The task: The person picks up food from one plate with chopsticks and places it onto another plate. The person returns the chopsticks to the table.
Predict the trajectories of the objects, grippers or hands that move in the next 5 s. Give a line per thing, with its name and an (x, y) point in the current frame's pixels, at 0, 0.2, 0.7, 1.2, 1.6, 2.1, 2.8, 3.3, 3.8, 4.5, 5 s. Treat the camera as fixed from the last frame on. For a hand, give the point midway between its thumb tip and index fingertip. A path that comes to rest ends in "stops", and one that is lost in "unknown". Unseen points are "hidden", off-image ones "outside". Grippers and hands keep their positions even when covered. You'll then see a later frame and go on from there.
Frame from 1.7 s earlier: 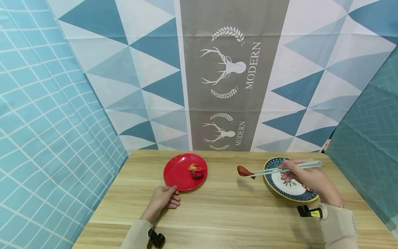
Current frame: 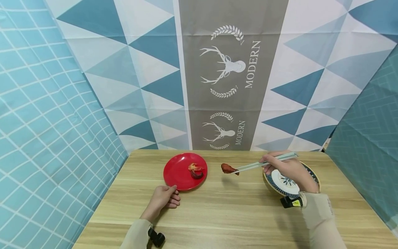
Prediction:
pale green chopsticks: (265, 163) (264, 163) (259, 163) (250, 164) (247, 164) (243, 164) (238, 163) (234, 164) (231, 166) (225, 168) (221, 171)
small brown chicken drumstick: (229, 169) (228, 168) (223, 168) (219, 170) (215, 170) (210, 170) (208, 170) (204, 171) (201, 173) (197, 175) (193, 178)
right hand: (261, 161) (259, 161) (254, 161) (246, 162) (242, 162) (237, 162) (234, 162) (230, 162) (226, 164) (219, 167) (215, 170)

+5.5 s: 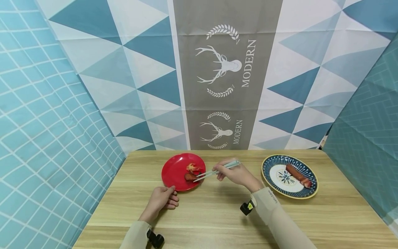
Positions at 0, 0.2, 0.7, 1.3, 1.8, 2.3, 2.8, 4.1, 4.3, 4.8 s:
pale green chopsticks: (217, 172) (216, 171) (213, 170) (213, 172) (216, 172) (227, 171) (234, 173) (280, 171) (293, 171) (309, 175)
right hand: (211, 171) (210, 170) (206, 171) (206, 172) (210, 172) (220, 169) (230, 170) (276, 168) (288, 167) (302, 171)

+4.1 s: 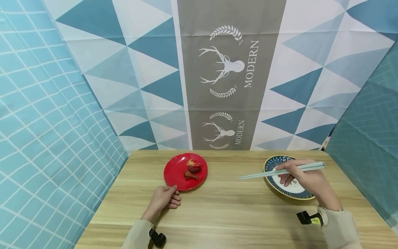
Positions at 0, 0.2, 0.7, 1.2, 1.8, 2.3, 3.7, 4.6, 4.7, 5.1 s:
pale green chopsticks: (283, 172) (296, 172) (312, 175) (323, 179) (339, 184) (350, 187) (342, 175) (335, 176) (334, 176) (331, 174)
right hand: (279, 168) (291, 168) (305, 172) (317, 173) (333, 178) (346, 181) (332, 172) (328, 172) (326, 171) (322, 171)

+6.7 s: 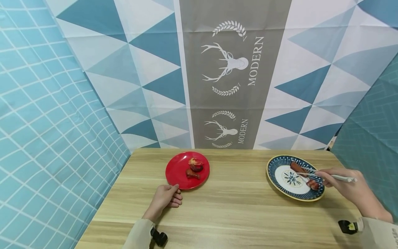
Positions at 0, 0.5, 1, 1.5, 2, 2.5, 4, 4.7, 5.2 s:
pale green chopsticks: (327, 176) (326, 174) (327, 174) (325, 175) (326, 175) (323, 173) (330, 170) (328, 170) (321, 171)
long brown pork rib: (300, 169) (299, 170) (300, 172) (301, 173) (300, 172) (300, 170) (298, 171) (295, 170) (292, 170)
right hand: (318, 175) (319, 172) (320, 171) (316, 173) (317, 172) (315, 170) (325, 162) (325, 165) (315, 169)

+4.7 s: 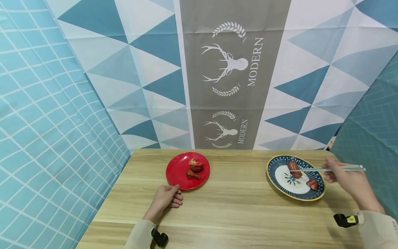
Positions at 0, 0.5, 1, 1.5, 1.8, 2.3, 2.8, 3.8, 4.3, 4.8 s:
pale green chopsticks: (328, 169) (320, 170) (321, 172) (319, 175) (319, 176) (317, 175) (319, 173) (325, 173) (322, 174) (315, 174)
long brown pork rib: (295, 170) (292, 170) (290, 171) (286, 174) (285, 177) (285, 175) (283, 172) (280, 176) (278, 179) (272, 179)
right hand: (324, 165) (315, 169) (317, 167) (314, 169) (313, 169) (311, 169) (314, 167) (321, 168) (319, 167) (310, 168)

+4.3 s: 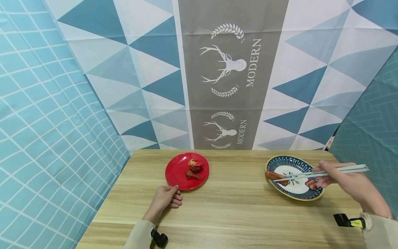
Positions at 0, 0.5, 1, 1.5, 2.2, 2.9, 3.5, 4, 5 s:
pale green chopsticks: (320, 174) (313, 173) (307, 174) (306, 173) (303, 173) (298, 173) (294, 173) (290, 171) (285, 170)
long brown pork rib: (277, 178) (271, 178) (267, 179) (266, 177) (264, 177) (260, 177) (257, 177) (254, 176) (249, 176)
right hand: (317, 167) (309, 168) (304, 167) (302, 167) (301, 167) (295, 167) (290, 167) (287, 165) (280, 165)

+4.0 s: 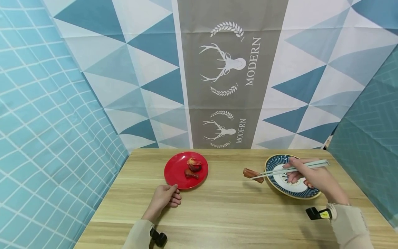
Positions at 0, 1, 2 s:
pale green chopsticks: (289, 170) (284, 169) (273, 165)
long brown pork rib: (253, 175) (248, 175) (239, 172)
right hand: (287, 164) (279, 164) (268, 161)

